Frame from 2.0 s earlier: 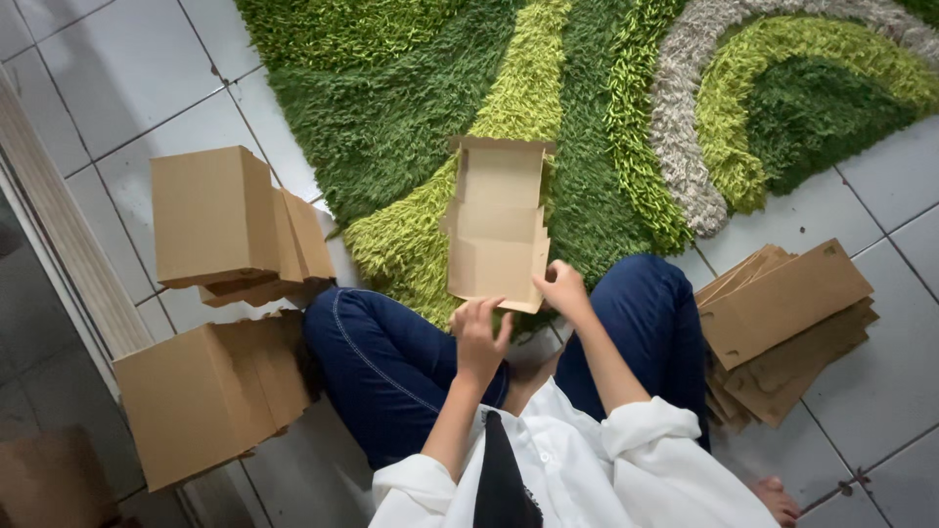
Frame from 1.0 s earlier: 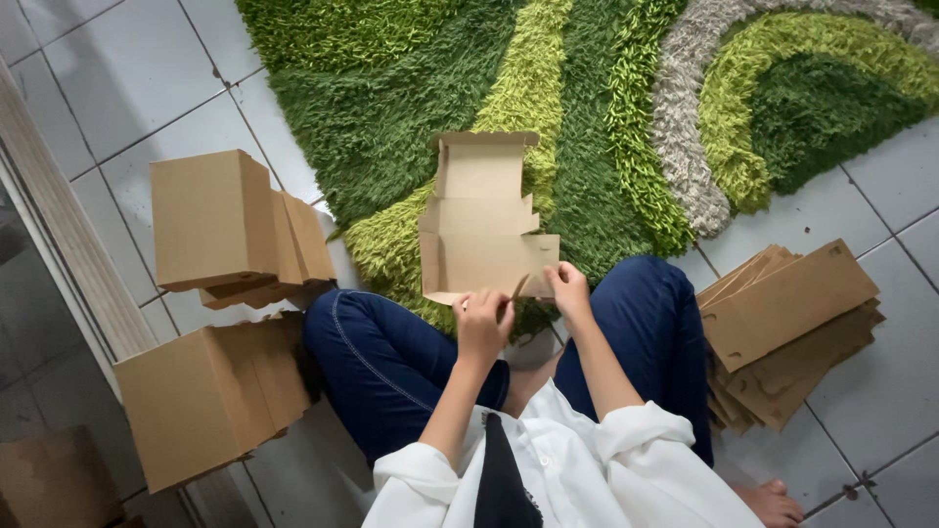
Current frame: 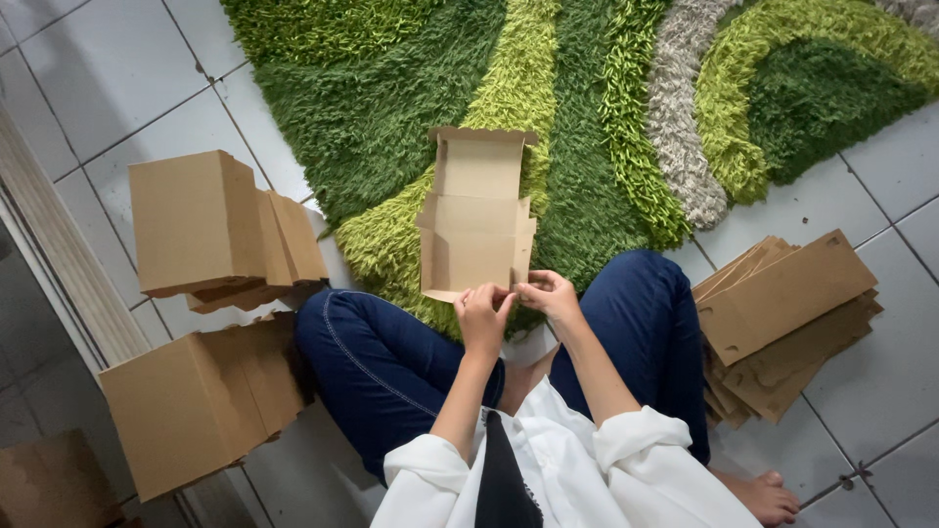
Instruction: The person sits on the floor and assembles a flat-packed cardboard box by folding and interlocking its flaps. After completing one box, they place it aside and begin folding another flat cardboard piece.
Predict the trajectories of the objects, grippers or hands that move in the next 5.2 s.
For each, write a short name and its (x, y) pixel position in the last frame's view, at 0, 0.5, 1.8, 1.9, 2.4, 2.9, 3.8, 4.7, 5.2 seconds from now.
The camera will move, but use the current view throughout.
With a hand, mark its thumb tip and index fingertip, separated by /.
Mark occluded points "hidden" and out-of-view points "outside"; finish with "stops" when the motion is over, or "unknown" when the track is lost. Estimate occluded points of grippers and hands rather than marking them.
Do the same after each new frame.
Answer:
right hand: (516, 284)/(528, 274) (517, 284)/(527, 276) (515, 287)/(526, 279) (517, 286)/(526, 279) (515, 285)/(526, 278) (517, 283)/(522, 283) (518, 284)/(525, 292) (519, 288)/(525, 304) (521, 289)/(528, 305)

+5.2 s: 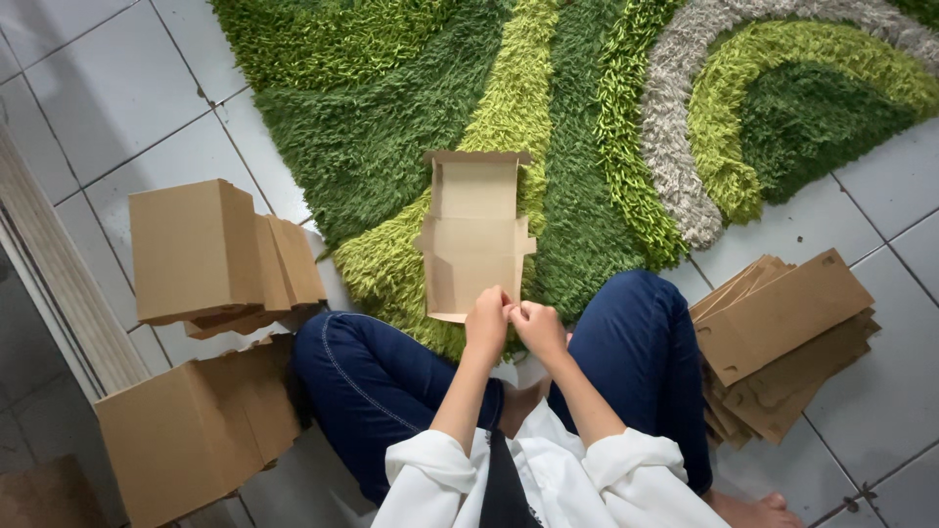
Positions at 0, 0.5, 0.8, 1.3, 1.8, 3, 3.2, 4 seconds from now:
left hand: (513, 305)/(507, 305) (449, 300)/(438, 290) (461, 304)/(444, 290) (455, 315)/(449, 295) (454, 316)/(452, 294) (437, 270)/(440, 268) stops
right hand: (516, 311)/(523, 326) (547, 304)/(549, 318) (543, 304)/(545, 315) (542, 303)/(543, 315) (539, 305)/(540, 319) (479, 253)/(496, 271) (435, 230)/(448, 238) (448, 235)/(448, 229)

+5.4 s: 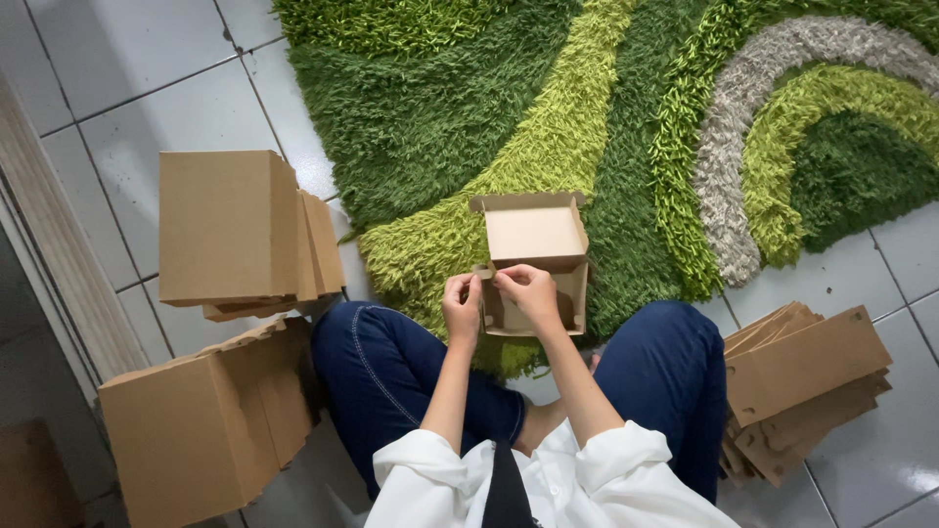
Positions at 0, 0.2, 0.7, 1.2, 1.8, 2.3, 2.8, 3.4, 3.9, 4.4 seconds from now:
left hand: (475, 276)/(477, 275) (482, 278)/(479, 280) (479, 278)/(477, 284) (482, 279)/(477, 286) (480, 279)/(476, 285) (485, 281)/(482, 287) (489, 282)/(486, 285) stops

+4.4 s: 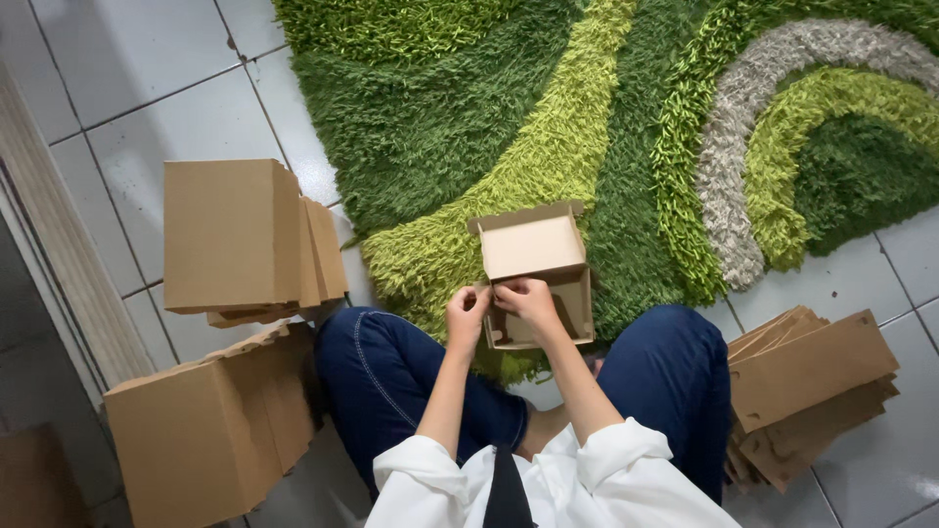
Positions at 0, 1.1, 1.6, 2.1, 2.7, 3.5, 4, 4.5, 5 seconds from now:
small brown cardboard box with scalloped lid: (534, 276) (537, 277) (537, 276) (538, 276) (539, 279) (529, 295) (521, 287) stops
left hand: (495, 291)/(490, 293) (505, 323)/(490, 288) (510, 323)/(501, 292) (507, 321)/(495, 293) (501, 327)/(487, 290) (474, 321)/(458, 289) (571, 339)/(570, 303) (566, 348)/(584, 324) (568, 348)/(579, 330)
right hand: (495, 289)/(499, 283) (495, 286)/(499, 281) (483, 288)/(492, 291) (488, 289)/(495, 303) (504, 291)/(510, 311) (589, 316)/(586, 291) (576, 304)/(575, 298) (587, 299)/(584, 299) (573, 310)/(577, 310)

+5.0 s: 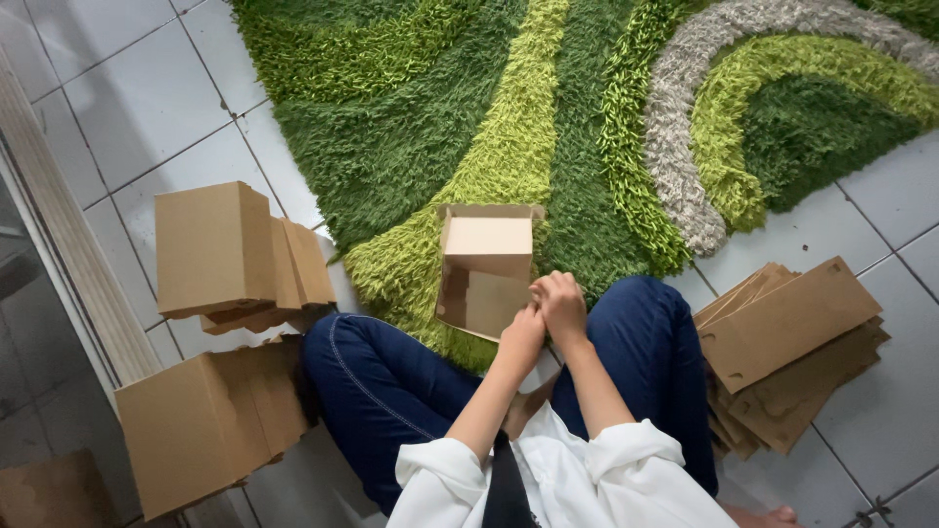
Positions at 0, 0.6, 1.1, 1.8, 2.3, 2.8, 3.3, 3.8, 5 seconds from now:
left hand: (535, 325)/(543, 306) (542, 323)/(522, 291) (528, 342)/(526, 317) (535, 299)/(522, 287) (523, 286)/(521, 285) (519, 291)/(518, 287) (523, 295)/(518, 289) (525, 295)/(523, 294) (526, 287)/(521, 284)
right hand: (530, 286)/(535, 286) (537, 279)/(533, 263) (523, 294)/(532, 281) (535, 288)/(534, 283) (532, 288)/(543, 284) (542, 288)/(552, 285) (536, 287)/(544, 280) (533, 287)/(542, 279) (526, 281)/(536, 279)

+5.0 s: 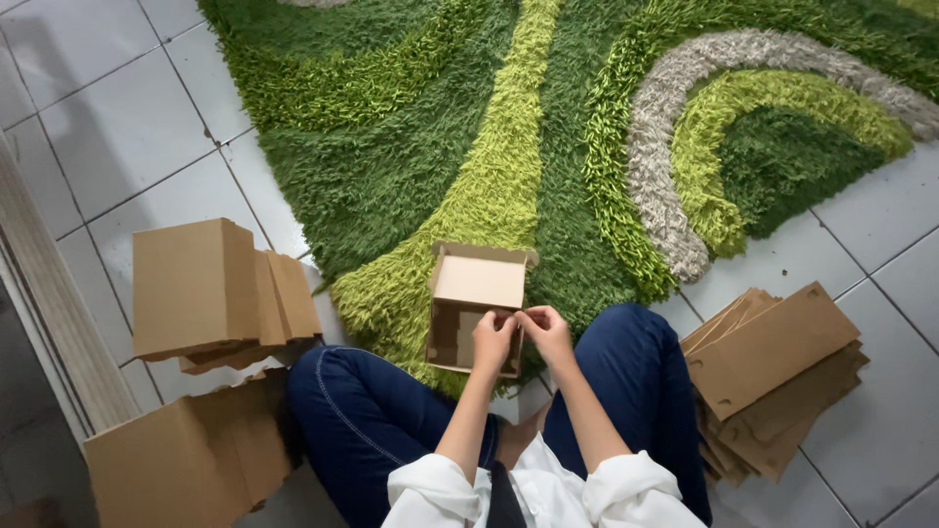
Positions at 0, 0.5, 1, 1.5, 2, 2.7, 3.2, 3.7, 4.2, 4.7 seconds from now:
small brown cardboard box with scalloped lid: (478, 308) (482, 311) (482, 312) (479, 316) (484, 319) (487, 334) (491, 334) (476, 329) (458, 296) (467, 297)
left hand: (515, 318)/(509, 314) (512, 324)/(509, 321) (473, 340)/(485, 329) (448, 355)/(428, 332) (435, 360)/(435, 331) (453, 351)/(441, 320) (405, 330)/(433, 326) (427, 318)/(420, 310) (422, 336)/(420, 342) (480, 346)/(474, 353)
right hand: (514, 313)/(524, 310) (522, 323)/(522, 324) (524, 329)/(524, 337) (523, 332)/(524, 339) (519, 295)/(532, 289) (525, 317)/(524, 302) (533, 323)/(533, 307) (544, 319)/(537, 298) (541, 320)/(533, 312) (499, 343)/(505, 330)

